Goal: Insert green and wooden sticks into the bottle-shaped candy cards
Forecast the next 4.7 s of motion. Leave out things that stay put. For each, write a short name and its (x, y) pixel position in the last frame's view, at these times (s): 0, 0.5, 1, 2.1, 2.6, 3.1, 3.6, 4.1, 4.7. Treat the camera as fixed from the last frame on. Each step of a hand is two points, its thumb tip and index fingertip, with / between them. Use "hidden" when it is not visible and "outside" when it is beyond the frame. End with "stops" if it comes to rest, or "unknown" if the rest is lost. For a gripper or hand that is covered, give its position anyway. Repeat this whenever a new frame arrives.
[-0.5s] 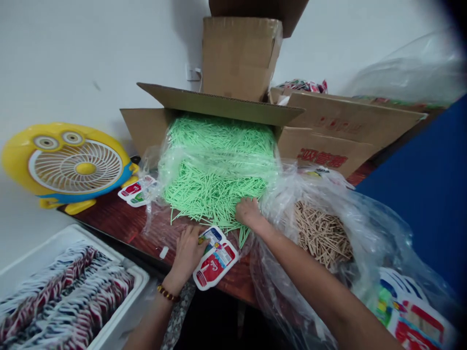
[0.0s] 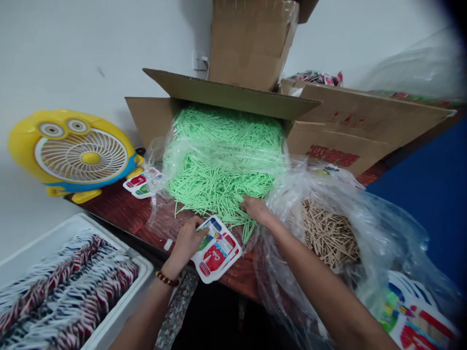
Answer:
bottle-shaped candy card: (214, 249) (207, 245) (203, 240) (201, 251) (202, 263) (233, 292) (255, 310) (275, 332) (295, 322)
bunch of green sticks: hidden (241, 209) (248, 211) (249, 208) (246, 220) (245, 241) (265, 253) (305, 262) (281, 279)
left hand: (206, 228)/(204, 229) (201, 223)/(204, 221) (196, 221)/(197, 224) (193, 237)/(192, 236) (197, 243)/(195, 242) (230, 258)/(226, 262) (248, 269)/(234, 282) (261, 278)/(252, 295) (276, 275)/(271, 281)
right hand: (244, 205)/(242, 206) (238, 206)/(237, 208) (246, 208)/(246, 207) (242, 206)/(241, 207) (241, 216)/(240, 217) (241, 248)/(243, 253) (263, 260)/(261, 265) (311, 256)/(303, 253) (294, 285)/(279, 250)

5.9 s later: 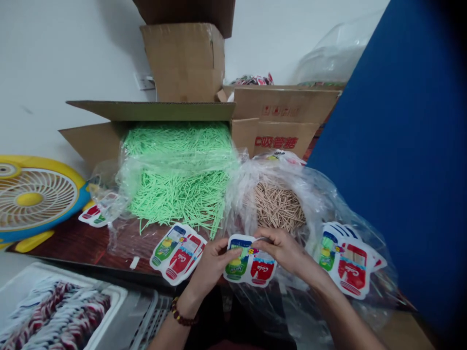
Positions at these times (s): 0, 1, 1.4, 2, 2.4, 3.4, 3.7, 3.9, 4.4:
bottle-shaped candy card: (250, 262) (248, 263) (246, 268) (250, 283) (254, 282) (253, 279) stops
left hand: (242, 251)/(244, 246) (241, 259)/(241, 256) (248, 259)/(242, 248) (255, 273)/(253, 274) (260, 274)/(257, 277) (260, 268)/(262, 269) (258, 267)/(259, 268) stops
right hand: (252, 243)/(253, 248) (253, 245)/(254, 250) (249, 249)/(249, 252) (255, 262)/(262, 271) (280, 231)/(278, 234) (266, 222)/(265, 222) (271, 224)/(268, 223) (281, 225)/(277, 225) (290, 217)/(285, 214)

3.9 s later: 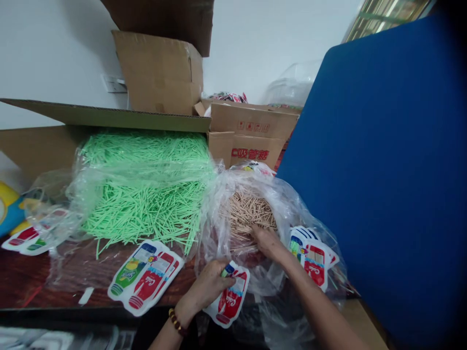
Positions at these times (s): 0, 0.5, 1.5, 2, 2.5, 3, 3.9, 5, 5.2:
bottle-shaped candy card: (226, 293) (226, 291) (220, 288) (218, 288) (215, 290) (216, 287) (221, 304) (216, 281) (215, 279)
bunch of wooden sticks: hidden hidden (244, 233) (253, 243) (252, 235) (243, 244) (238, 251) (226, 267) (225, 266)
left hand: (232, 281)/(235, 281) (233, 280)/(234, 279) (225, 274)/(224, 278) (224, 275)/(222, 276) (222, 274)/(220, 278) (221, 274)/(220, 276) (228, 285)/(231, 282) (219, 268)/(216, 264) (216, 271)/(212, 262)
right hand: (255, 234)/(252, 234) (263, 225)/(259, 222) (244, 230)/(240, 235) (254, 247)/(253, 248) (252, 235)/(250, 235) (241, 245)/(238, 247) (241, 244)/(238, 243) (221, 279)/(220, 265) (224, 277)/(221, 263)

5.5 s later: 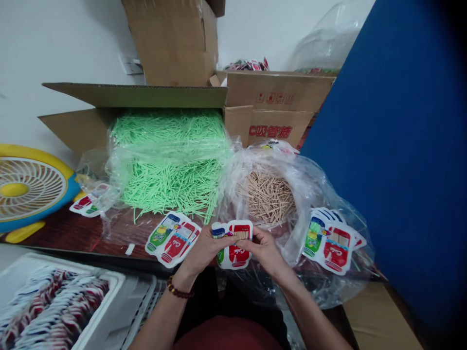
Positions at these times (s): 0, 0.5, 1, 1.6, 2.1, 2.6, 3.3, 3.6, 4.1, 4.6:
bottle-shaped candy card: (231, 244) (233, 245) (239, 244) (236, 244) (236, 247) (248, 241) (254, 237) (311, 240) (320, 242) (329, 244)
bunch of wooden sticks: (241, 234) (244, 235) (251, 237) (245, 240) (246, 237) (262, 234) (274, 234) (341, 239) (339, 237) (337, 236)
left hand: (237, 239)/(233, 234) (240, 239)/(240, 236) (247, 242)/(247, 240) (247, 243)/(241, 245) (243, 240)/(242, 231) (250, 238)/(246, 230) (259, 235)/(253, 227) (290, 250)/(292, 232) (269, 253)/(270, 244) (213, 244)/(216, 240)
right hand: (238, 244)/(236, 231) (244, 244)/(241, 235) (259, 225)/(256, 227) (247, 228)/(246, 235) (266, 211)/(266, 211) (259, 243)/(255, 234) (274, 242)/(269, 234) (339, 243)/(331, 234) (343, 237)/(349, 240) (325, 228)/(314, 232)

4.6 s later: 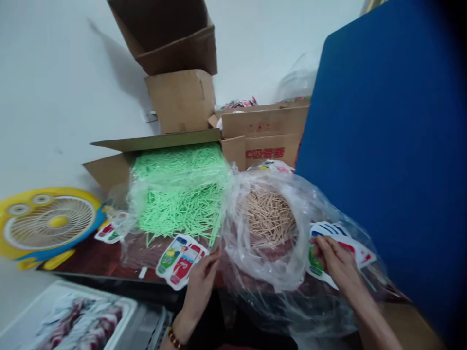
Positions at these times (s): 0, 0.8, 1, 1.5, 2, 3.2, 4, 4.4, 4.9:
bottle-shaped candy card: (180, 261) (180, 261) (179, 258) (169, 252) (163, 250) (176, 266) (182, 273) (184, 279) (187, 283)
bunch of green sticks: hidden hidden hidden hidden hidden (194, 219) (191, 241) (192, 241) (203, 226)
left hand: (215, 263)/(219, 259) (172, 247)/(170, 242) (174, 246)/(172, 244) (166, 246)/(167, 248) (159, 248)/(162, 250) (175, 252)/(176, 257) (184, 254)/(185, 262) (185, 260)/(183, 272) (185, 262)/(183, 279)
right hand: (317, 241)/(311, 246) (238, 205)/(238, 209) (245, 196)/(244, 196) (199, 231)/(199, 223) (203, 221)/(203, 223) (190, 215)/(193, 216) (192, 247)/(192, 247) (190, 248)/(190, 251) (199, 225)/(200, 226)

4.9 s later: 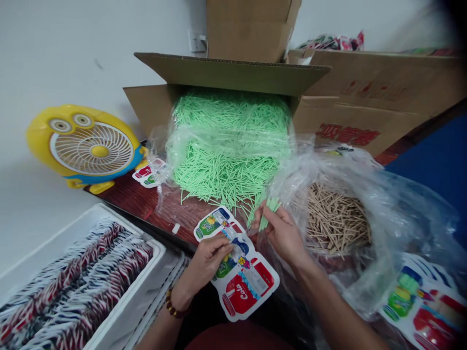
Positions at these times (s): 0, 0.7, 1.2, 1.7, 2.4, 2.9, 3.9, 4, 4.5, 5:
bottle-shaped candy card: (243, 279) (254, 272) (250, 253) (252, 243) (260, 238) (272, 257) (293, 275) (291, 275) (285, 273) (283, 271)
bunch of green sticks: (269, 212) (256, 230) (243, 234) (241, 231) (250, 229) hidden hidden hidden hidden hidden
left hand: (233, 244)/(228, 262) (241, 239)/(241, 245) (241, 230)/(241, 234) (246, 237)/(247, 231) (258, 235)/(257, 228) (281, 249)/(274, 250) (302, 264)/(293, 268) (302, 264)/(292, 268) (294, 261)/(286, 262) (294, 260)/(286, 262)
right hand: (263, 209)/(261, 210) (265, 222)/(257, 208) (257, 241)/(245, 217) (255, 229)/(245, 214) (270, 229)/(268, 233) (282, 243)/(283, 248) (351, 238)/(339, 233) (343, 235)/(332, 228) (339, 232)/(326, 227) unknown

